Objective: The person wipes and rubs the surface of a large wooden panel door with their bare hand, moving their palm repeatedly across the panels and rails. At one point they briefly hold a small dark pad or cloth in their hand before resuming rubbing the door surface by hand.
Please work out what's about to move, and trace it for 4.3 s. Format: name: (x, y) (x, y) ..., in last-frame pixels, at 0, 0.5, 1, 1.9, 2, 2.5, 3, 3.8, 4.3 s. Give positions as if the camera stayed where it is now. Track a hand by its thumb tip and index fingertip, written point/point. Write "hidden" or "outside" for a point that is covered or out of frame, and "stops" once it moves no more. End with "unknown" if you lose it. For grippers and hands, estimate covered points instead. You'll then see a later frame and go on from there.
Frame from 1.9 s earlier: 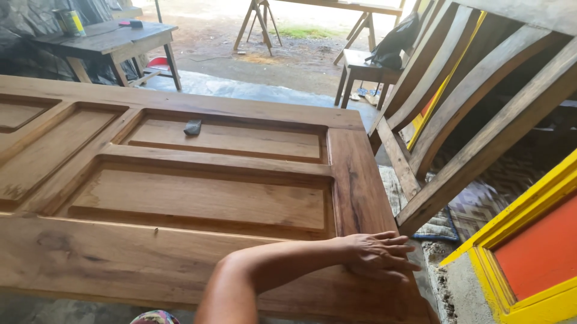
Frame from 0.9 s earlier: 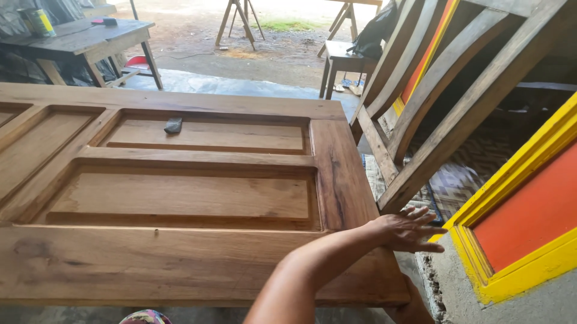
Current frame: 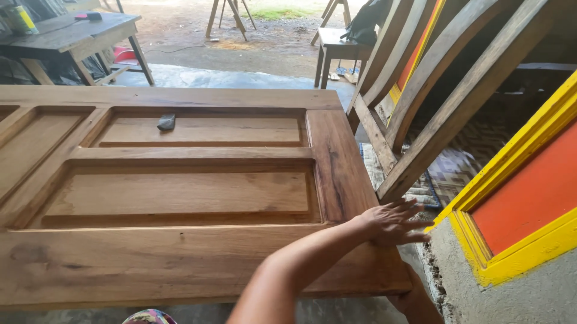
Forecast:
left hand: (425, 242)/(430, 218) (399, 246)/(411, 230) (380, 256)/(393, 236) (347, 276)/(360, 246) (356, 276)/(367, 245) (422, 284)/(430, 252) (443, 296)/(452, 265) (439, 290)/(449, 259) (350, 300)/(362, 265)
right hand: (403, 264)/(390, 258) (397, 261)/(383, 257) (393, 265)/(383, 258) (380, 278)/(379, 261) (393, 261)/(376, 255) (398, 262)/(384, 243) (397, 275)/(386, 265) (415, 257)/(392, 246) (391, 261)/(376, 255)

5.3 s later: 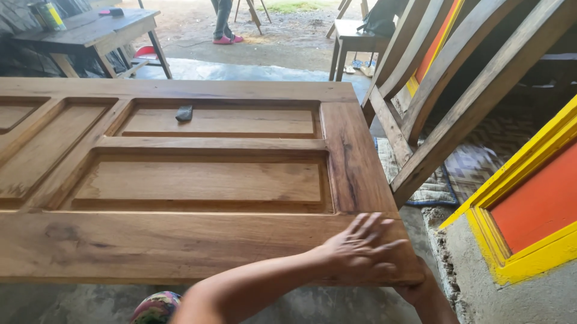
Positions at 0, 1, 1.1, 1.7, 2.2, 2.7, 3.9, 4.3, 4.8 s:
left hand: (395, 271)/(406, 240) (459, 254)/(462, 231) (445, 262)/(449, 237) (442, 249)/(446, 224) (373, 289)/(388, 262) (446, 242)/(452, 218) (389, 262)/(397, 234) (440, 262)/(445, 233) (448, 253)/(453, 226)
right hand: (393, 269)/(392, 251) (416, 255)/(399, 248) (419, 255)/(398, 250) (416, 255)/(399, 248) (386, 278)/(399, 254) (421, 254)/(402, 247) (398, 267)/(399, 252) (421, 256)/(402, 248) (419, 254)/(400, 246)

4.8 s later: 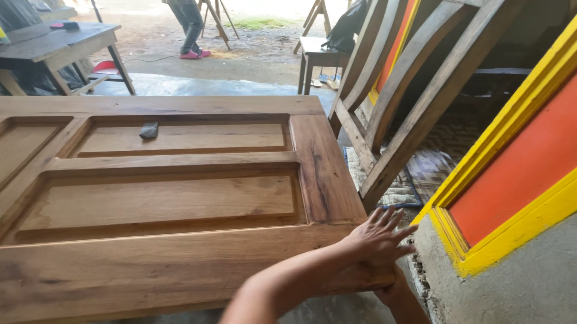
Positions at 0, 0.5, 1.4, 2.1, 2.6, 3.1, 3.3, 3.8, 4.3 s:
left hand: (414, 251)/(416, 225) (350, 285)/(360, 255) (343, 277)/(348, 244) (328, 265)/(336, 234) (422, 264)/(426, 235) (303, 253)/(305, 221) (378, 249)/(379, 219) (314, 252)/(321, 223) (439, 258)/(440, 230)
right hand: (391, 254)/(374, 249) (377, 265)/(371, 253) (386, 255)/(371, 251) (382, 257)/(369, 253) (397, 249)/(376, 240) (383, 252)/(370, 247) (371, 262)/(370, 244) (386, 247)/(372, 243) (396, 245)/(377, 240)

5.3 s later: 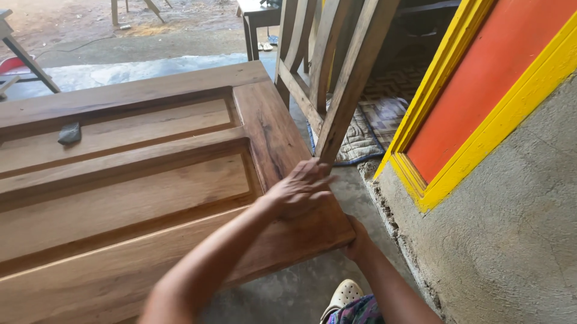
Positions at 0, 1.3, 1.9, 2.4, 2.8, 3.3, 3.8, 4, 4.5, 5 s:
left hand: (328, 197)/(334, 173) (348, 210)/(352, 185) (259, 258)/(263, 223) (367, 237)/(369, 206) (229, 262)/(230, 225) (303, 240)/(305, 211) (109, 285)/(95, 245) (204, 254)/(197, 214) (342, 232)/(336, 198) (109, 254)/(86, 233)
right hand: (343, 216)/(330, 213) (343, 210)/(328, 210) (344, 219)/(334, 214) (356, 218)/(342, 204) (325, 242)/(327, 223) (340, 213)/(327, 208) (382, 200)/(357, 198) (404, 192)/(365, 186) (354, 201)/(352, 190) (223, 304)/(224, 263)

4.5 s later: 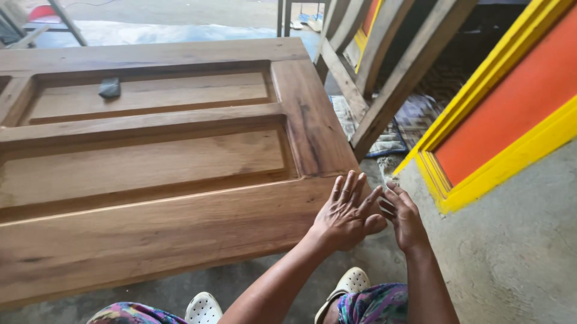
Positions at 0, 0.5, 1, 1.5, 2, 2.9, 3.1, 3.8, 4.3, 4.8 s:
left hand: (380, 219)/(376, 185) (152, 208)/(131, 185) (140, 210)/(114, 188) (137, 208)/(112, 187) (139, 210)/(116, 188) (137, 209)/(113, 187) (136, 211)/(113, 188) (140, 208)/(116, 188) (139, 205)/(118, 185) (171, 191)/(161, 162)
right hand: (391, 191)/(388, 181) (263, 269)/(267, 231) (392, 210)/(410, 196) (209, 266)/(222, 220) (380, 197)/(398, 189) (365, 188)/(377, 177) (328, 189)/(334, 167) (295, 149)/(292, 132) (314, 184)/(320, 159) (386, 181)/(381, 176)

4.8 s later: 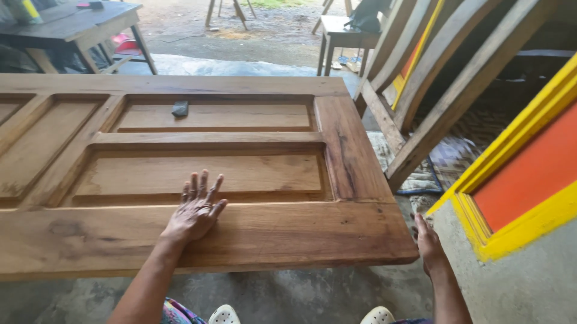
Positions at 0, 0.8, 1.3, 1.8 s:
left hand: (221, 200)/(216, 175) (291, 186)/(284, 162) (332, 197)/(330, 171) (284, 187)/(274, 161)
right hand: (420, 214)/(414, 210) (402, 209)/(382, 213) stops

